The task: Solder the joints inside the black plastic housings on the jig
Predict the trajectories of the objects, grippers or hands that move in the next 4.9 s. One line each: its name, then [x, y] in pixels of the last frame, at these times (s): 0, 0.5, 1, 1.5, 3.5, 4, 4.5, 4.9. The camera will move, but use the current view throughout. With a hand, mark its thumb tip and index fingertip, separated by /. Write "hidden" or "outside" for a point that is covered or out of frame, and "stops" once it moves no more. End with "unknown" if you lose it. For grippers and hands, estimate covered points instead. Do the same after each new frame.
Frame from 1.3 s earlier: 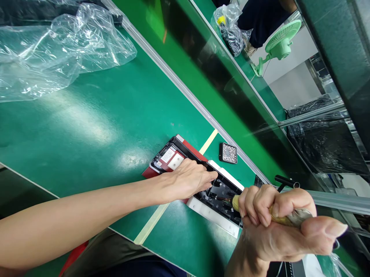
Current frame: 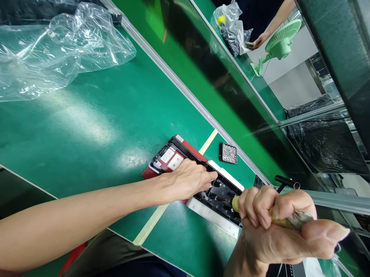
yellow-handled soldering iron: [268, 214] [268, 214] [269, 215] [274, 217] hidden [344, 204] [318, 198] [318, 198]
black plastic housing: [205, 187] [205, 187] [204, 187] [201, 185] [195, 185] [200, 186] [206, 187] [211, 191]
left hand: [210, 183]/[205, 182] [210, 183]/[204, 182] [210, 183]/[204, 182] [209, 183]/[203, 180] [201, 182]/[199, 180] unknown
right hand: outside/[279, 222] [340, 222]/[278, 221] [346, 226]/[278, 223] [331, 225]/[291, 233] unknown

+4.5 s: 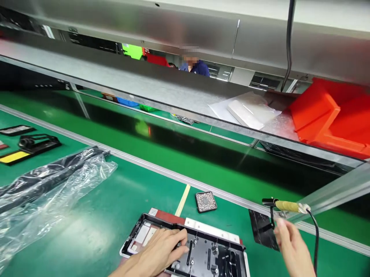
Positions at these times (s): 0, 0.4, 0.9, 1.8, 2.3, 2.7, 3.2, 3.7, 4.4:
black plastic housing: [186, 252] [184, 255] [185, 253] [185, 258] [184, 256] [183, 255] [183, 256] [183, 258] [180, 260]
left hand: [184, 249]/[181, 249] [187, 247]/[180, 249] [186, 246]/[180, 248] [186, 247]/[180, 248] [187, 247]/[181, 250] [186, 247]/[181, 251] [187, 248]/[180, 252] [188, 250]/[179, 255] [188, 253]/[179, 257]

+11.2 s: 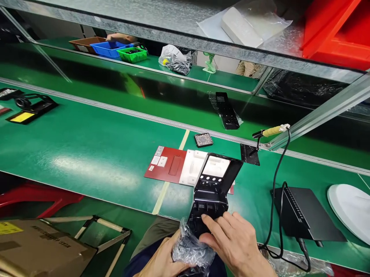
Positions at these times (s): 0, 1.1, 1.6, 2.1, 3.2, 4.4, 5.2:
black plastic housing: [208, 212] [221, 139] [219, 152] [200, 159] [188, 164] stops
clear plastic bag: [192, 248] hidden [88, 134] [75, 137] [107, 132] stops
right hand: [205, 234]/[203, 216] [224, 139]/[227, 138] [225, 147]/[220, 145] [208, 150]/[204, 154] [210, 154]/[203, 150] [229, 177]/[229, 167] [262, 142]/[275, 141]

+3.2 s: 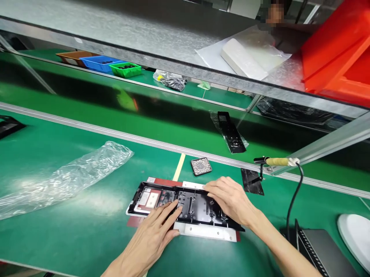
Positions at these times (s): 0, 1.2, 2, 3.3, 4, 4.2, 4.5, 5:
yellow-handled soldering iron: [277, 162] [277, 162] [277, 162] [326, 225] [239, 215] stops
left hand: [177, 229]/[183, 208] [195, 172]/[195, 173] [209, 186]/[209, 189] [206, 221]/[214, 220] [185, 215]/[191, 209] [185, 215]/[191, 209] [185, 209]/[192, 206] [202, 163]/[200, 166]
right hand: [213, 196]/[204, 190] [237, 225]/[236, 214] [270, 178]/[282, 174] outside/[366, 234] [248, 199]/[242, 215] [245, 198]/[238, 213] [238, 196]/[233, 214] [240, 203]/[234, 217]

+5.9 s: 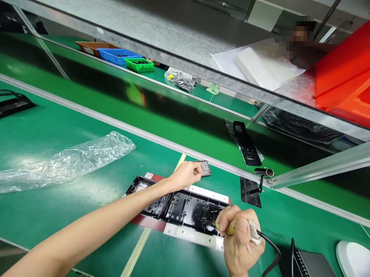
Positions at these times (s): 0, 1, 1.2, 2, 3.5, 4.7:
left hand: [199, 174]/[200, 177] [203, 206]/[205, 211] [202, 204]/[205, 210] [197, 170]/[198, 172] [188, 214]/[187, 218] [197, 167]/[197, 170]

